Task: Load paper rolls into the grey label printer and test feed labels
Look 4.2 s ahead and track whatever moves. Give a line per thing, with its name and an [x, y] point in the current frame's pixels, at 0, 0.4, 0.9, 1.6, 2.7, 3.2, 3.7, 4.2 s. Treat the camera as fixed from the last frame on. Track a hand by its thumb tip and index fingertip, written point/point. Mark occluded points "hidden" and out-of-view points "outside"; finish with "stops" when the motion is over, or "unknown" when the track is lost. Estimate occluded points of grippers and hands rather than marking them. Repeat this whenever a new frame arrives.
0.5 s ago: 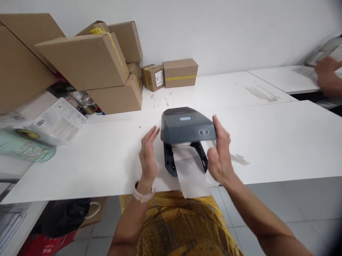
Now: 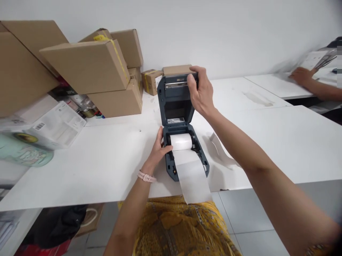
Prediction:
large white label roll: [181, 142] [181, 142] [181, 143] [204, 112] [201, 117] stops
small white paper roll: [212, 138] hidden hidden hidden [183, 140] [181, 147] [179, 145] [180, 145]
right hand: [190, 76]/[187, 68] [177, 120]/[175, 110] [179, 152]/[168, 135] [200, 113]/[205, 100] [185, 143]/[179, 137] [178, 148]/[182, 146] [183, 157]/[177, 157] [184, 175]/[176, 162]

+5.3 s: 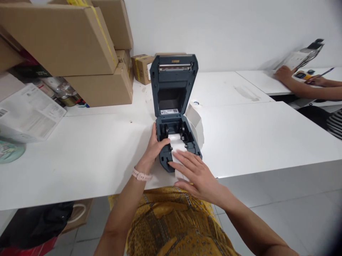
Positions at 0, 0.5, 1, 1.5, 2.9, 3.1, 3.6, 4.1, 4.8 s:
grey label printer: [175, 117] [176, 119] [180, 139] [181, 134] [180, 138] [179, 139] [181, 139] [180, 140] [177, 122]
left hand: [171, 140]/[157, 123] [177, 162]/[156, 144] [159, 177]/[153, 161] [192, 186]/[196, 173] [182, 175]/[189, 199] [192, 170]/[194, 192] [186, 183]/[190, 207] [166, 165]/[159, 147] [166, 132]/[156, 118]
right hand: [177, 181]/[170, 163] [200, 52]/[187, 49] [202, 151]/[189, 141] [204, 146]/[190, 135] [199, 156]/[188, 148] [199, 156]/[187, 148] [192, 158]/[183, 148] [193, 159]/[188, 147] [193, 58]/[185, 52]

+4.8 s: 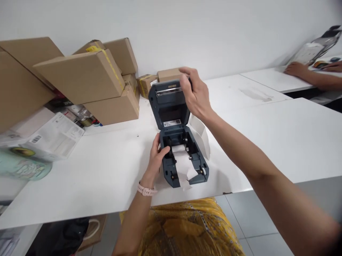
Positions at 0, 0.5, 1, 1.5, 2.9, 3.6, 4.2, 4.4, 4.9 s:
grey label printer: [178, 134] [177, 132] [175, 130] [177, 132] [176, 132] [170, 128] [171, 130] stops
large white label roll: [196, 122] [196, 122] [196, 122] [196, 122] [193, 115] [178, 144] stops
small white paper roll: [178, 149] [178, 149] [178, 151] [231, 121] [206, 136] stops
left hand: [168, 143]/[159, 131] [173, 148]/[160, 132] [170, 150]/[154, 131] [170, 149]/[157, 131] [171, 150]/[156, 130] [170, 152]/[156, 130] [171, 151]/[161, 130] [170, 150]/[162, 131] [188, 185]/[193, 172]
right hand: [182, 76]/[176, 71] [175, 130]/[172, 130] [179, 151]/[171, 149] [238, 127]/[228, 117] [194, 123]/[181, 115] [177, 158]/[176, 145] [184, 182]/[170, 166] [182, 198]/[171, 170] [206, 145]/[192, 136]

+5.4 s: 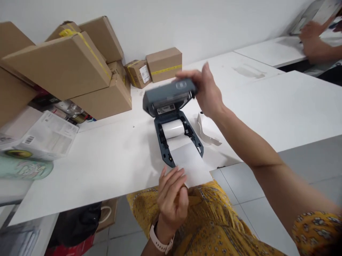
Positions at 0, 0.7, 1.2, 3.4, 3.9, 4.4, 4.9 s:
grey label printer: [174, 122] [177, 132] [177, 132] [170, 116] [172, 116] [172, 116] [173, 119]
large white label roll: [173, 129] [173, 129] [173, 129] [173, 129] [173, 130] [173, 130] [201, 98]
left hand: [181, 186]/[187, 175] [172, 161]/[172, 149] [187, 173]/[191, 177] [169, 135]/[154, 116] [165, 136]/[152, 115] [166, 136]/[151, 116] [168, 135]/[153, 115]
right hand: [211, 72]/[174, 91] [203, 151]/[188, 144] [203, 151]/[187, 147] unknown

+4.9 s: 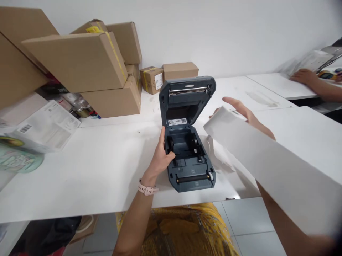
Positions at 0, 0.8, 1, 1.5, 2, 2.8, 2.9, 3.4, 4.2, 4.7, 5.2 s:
grey label printer: [185, 134] [184, 133] [183, 131] [183, 131] [184, 131] [183, 128] [183, 127] [183, 127] [182, 129] [195, 156] [194, 165]
large white label roll: [224, 121] [209, 120] [207, 121] [203, 129] stops
small white paper roll: hidden hidden hidden hidden [234, 128] [186, 148] [181, 150] [184, 151] stops
left hand: [177, 150]/[164, 125] [176, 150]/[164, 126] [176, 150]/[163, 126] [176, 150]/[163, 126] [177, 150]/[164, 125] [177, 152]/[165, 127] [177, 151]/[165, 127] [178, 150]/[166, 127] [179, 149]/[165, 128] [145, 166]/[140, 146] [178, 225]/[178, 203]
right hand: [222, 124]/[221, 100] [210, 122]/[209, 105] [208, 123]/[208, 108] [217, 129]/[212, 115] [238, 125]/[218, 123] unknown

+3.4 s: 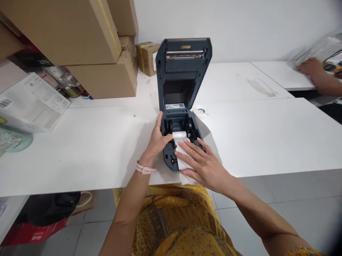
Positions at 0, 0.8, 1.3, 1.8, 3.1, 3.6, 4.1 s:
grey label printer: [181, 111] [180, 113] [191, 136] [189, 146] [189, 141] [188, 139] [185, 136]
left hand: [174, 133]/[163, 110] [175, 133]/[162, 112] [140, 145]/[135, 126] [171, 197]/[172, 179] [203, 175]/[199, 192] [175, 176]/[180, 190] [170, 164]/[161, 145]
right hand: [181, 170]/[175, 153] [232, 95]/[224, 74] [254, 95]/[208, 92] [216, 164]/[199, 150] [217, 159]/[201, 159] [194, 155]/[189, 149] [191, 153]/[189, 150]

